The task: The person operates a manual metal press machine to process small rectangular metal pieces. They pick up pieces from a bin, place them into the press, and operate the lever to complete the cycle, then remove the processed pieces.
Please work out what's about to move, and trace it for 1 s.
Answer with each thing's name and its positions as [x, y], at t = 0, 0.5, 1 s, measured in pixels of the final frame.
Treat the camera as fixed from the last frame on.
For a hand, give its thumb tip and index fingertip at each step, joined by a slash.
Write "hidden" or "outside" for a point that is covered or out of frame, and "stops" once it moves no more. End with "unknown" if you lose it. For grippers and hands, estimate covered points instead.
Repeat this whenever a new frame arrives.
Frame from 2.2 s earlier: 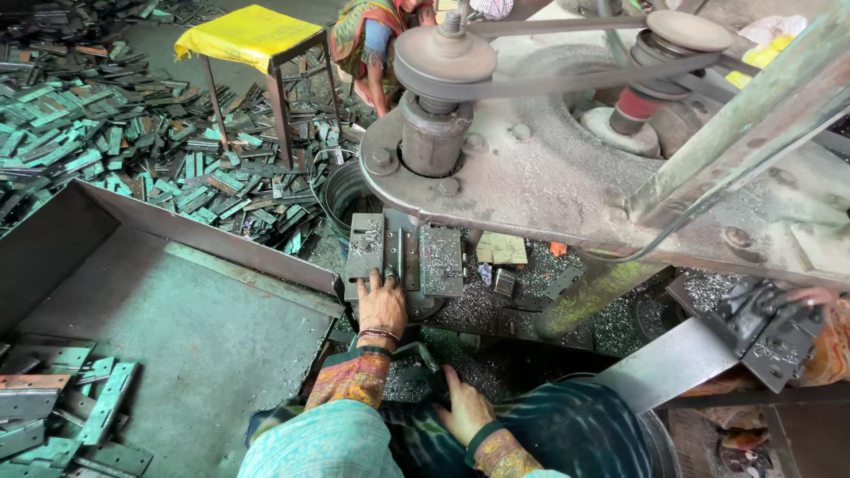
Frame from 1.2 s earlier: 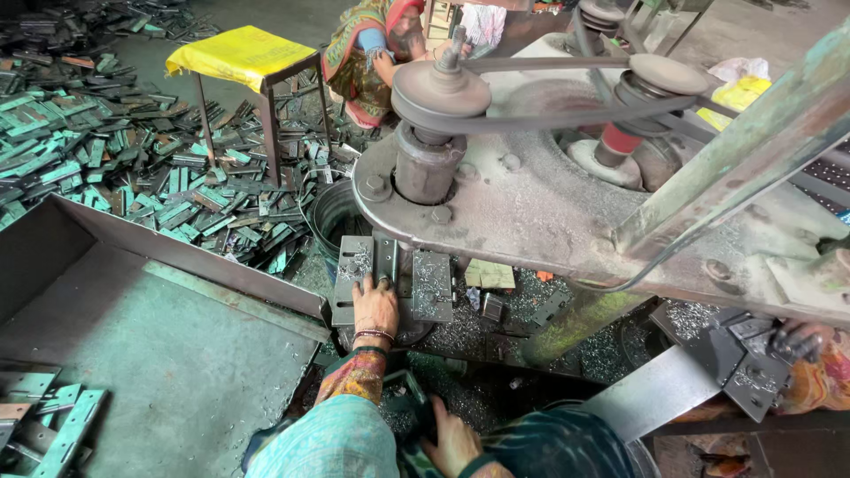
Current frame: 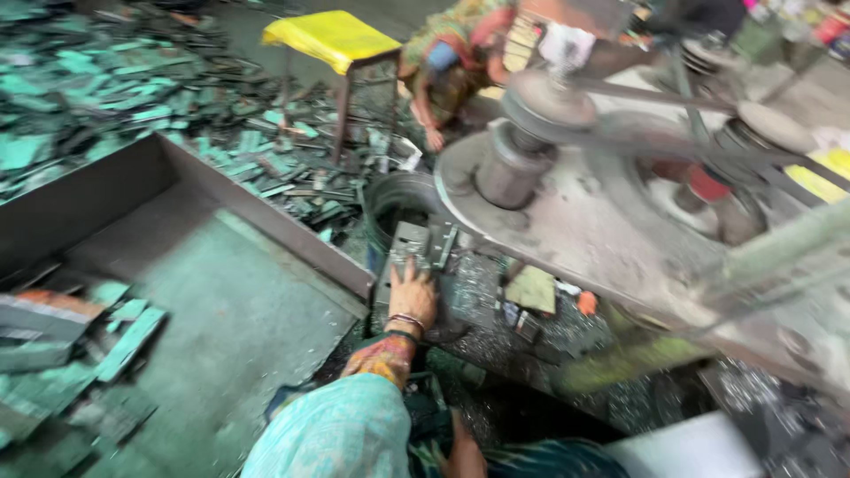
metal press lever: [440, 409] [459, 386] hidden
left hand: [439, 291]/[434, 275] [295, 290]/[284, 267] [48, 361]/outside
right hand: [432, 438]/[456, 397] [470, 427]/[482, 383] unknown

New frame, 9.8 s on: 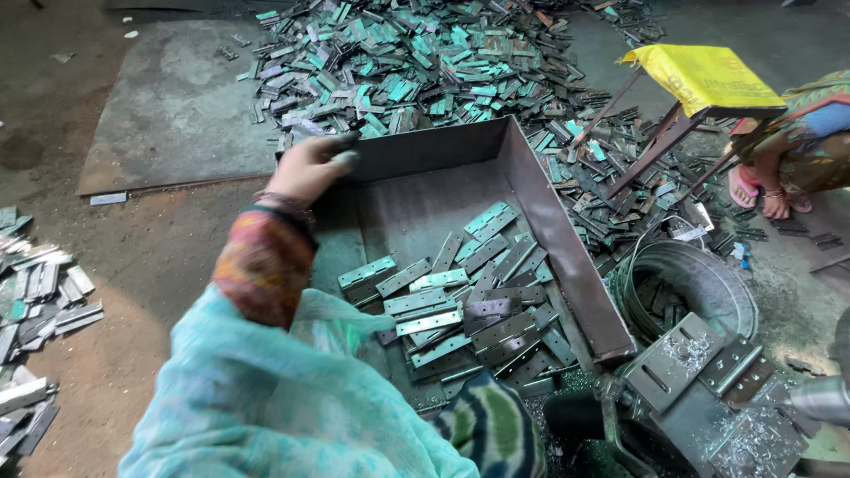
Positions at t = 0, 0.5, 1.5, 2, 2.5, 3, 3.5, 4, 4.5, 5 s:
metal press lever: [614, 432] [614, 432] [614, 432] [614, 432] [614, 432] [614, 432] [614, 432] [614, 432] [620, 452] [627, 475]
steel hinge: [265, 209] [265, 209] [265, 209] [272, 193] [237, 175] [559, 438] outside [714, 434] [698, 411] [711, 392]
left hand: [353, 160]/[352, 136] [256, 316]/[265, 278] [274, 231]/[270, 231] [292, 213]/[277, 210] [236, 180]/[243, 177] [515, 393]/[519, 380] [624, 439]/[603, 458] [638, 335]/[632, 339] [644, 439]/[666, 398] [639, 391]/[646, 384]

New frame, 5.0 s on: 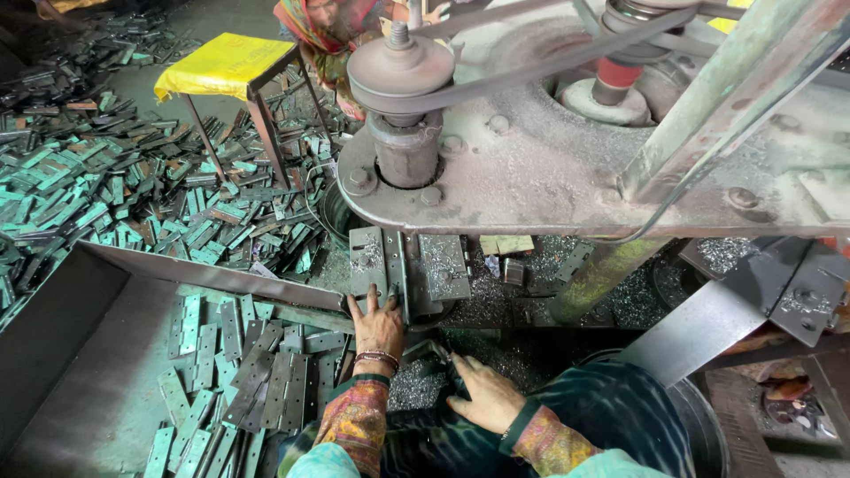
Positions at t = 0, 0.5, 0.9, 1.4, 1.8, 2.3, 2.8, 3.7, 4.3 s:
steel hinge: [409, 281] [404, 286] [406, 281] [406, 265] [404, 262] [404, 256] [404, 245] [402, 240] [404, 295]
left hand: [396, 318]/[399, 306] [409, 337]/[410, 314] [411, 325]/[417, 307] [410, 309]/[417, 294] [404, 292]/[400, 289] [403, 285]/[400, 276] [403, 283]/[401, 270] [399, 266]/[395, 253] [406, 339]/[401, 330]
right hand: [449, 403]/[456, 349] [453, 401]/[456, 345] [453, 398]/[458, 343] [454, 411]/[465, 364] [462, 400]/[466, 353] [464, 406]/[470, 355] [455, 404]/[464, 364] [464, 413]/[467, 365] [457, 407]/[460, 358]

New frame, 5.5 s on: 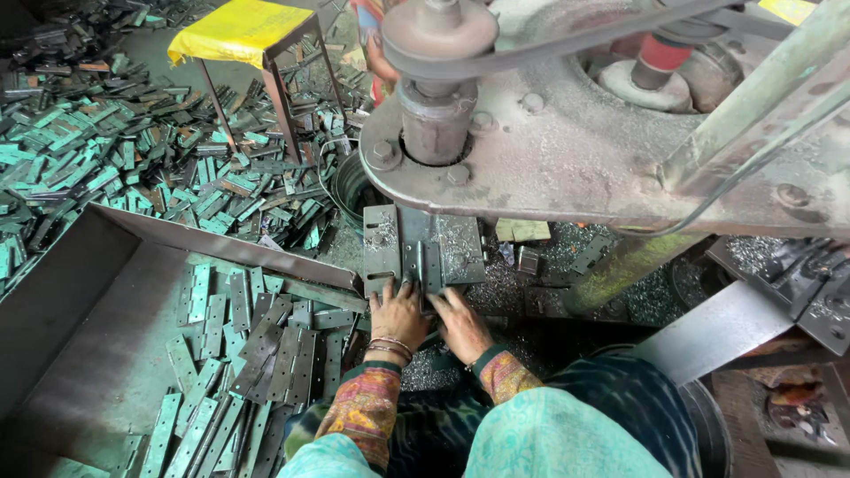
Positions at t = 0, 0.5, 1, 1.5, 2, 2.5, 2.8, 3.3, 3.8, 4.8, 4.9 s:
metal press lever: [433, 341] [460, 359] [458, 353] [457, 346] [459, 347] [457, 359] [460, 354] [457, 358] [458, 352] [454, 354] [451, 355]
steel hinge: [421, 267] [418, 251] [416, 246] [413, 239] [417, 228] [414, 226] [414, 226] [411, 221] stops
steel hinge: hidden hidden hidden hidden hidden hidden hidden hidden hidden [289, 322] [326, 301]
left hand: [425, 315]/[417, 285] [413, 286]/[416, 279] [414, 274]/[412, 267] [415, 277]/[411, 272] [418, 271]/[414, 264] [415, 255]/[413, 252] [418, 267]/[413, 255] [409, 257]/[406, 242] [371, 293]/[358, 274] [274, 337]/[250, 314] [314, 317]/[307, 293]
right hand: [444, 326]/[429, 296] [478, 406]/[479, 352] [469, 394]/[475, 346] [468, 387]/[471, 337] [470, 390]/[474, 345] [461, 398]/[472, 353] [466, 397]/[473, 347] [454, 396]/[469, 350] [471, 393]/[478, 348] [465, 390]/[468, 345] [460, 391]/[466, 345]

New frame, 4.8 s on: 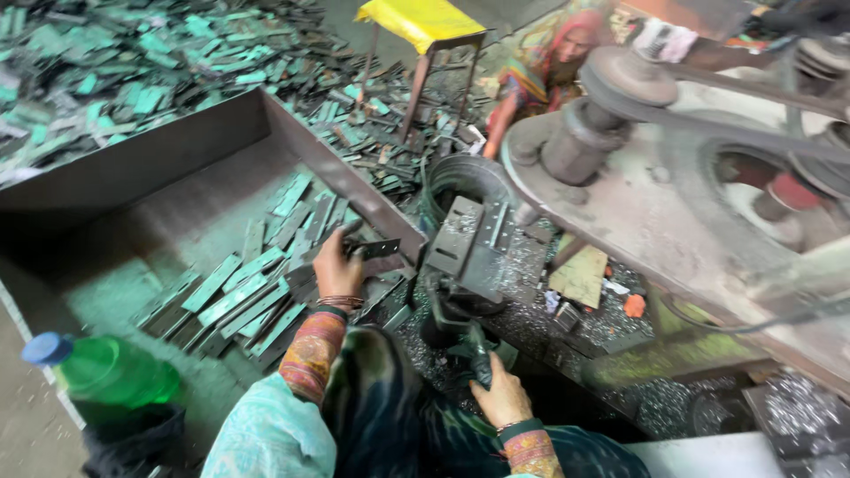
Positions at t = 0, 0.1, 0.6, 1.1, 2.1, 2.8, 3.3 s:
metal press lever: [478, 352] [476, 352] [481, 357] [469, 372] stops
steel hinge: [373, 248] [414, 245] [483, 267] [493, 249] [492, 246] [495, 238] [498, 227]
left hand: [357, 253]/[351, 225] [397, 253]/[405, 230] [476, 309]/[487, 292] [465, 290]/[482, 277] [474, 276]/[475, 267] [481, 272]/[482, 260] [484, 255]/[483, 244]
right hand: [473, 385]/[492, 352] [468, 383]/[491, 350] [471, 386]/[495, 352] [459, 405]/[485, 368] [459, 400]/[486, 365] [459, 394]/[487, 360] [452, 394]/[481, 364]

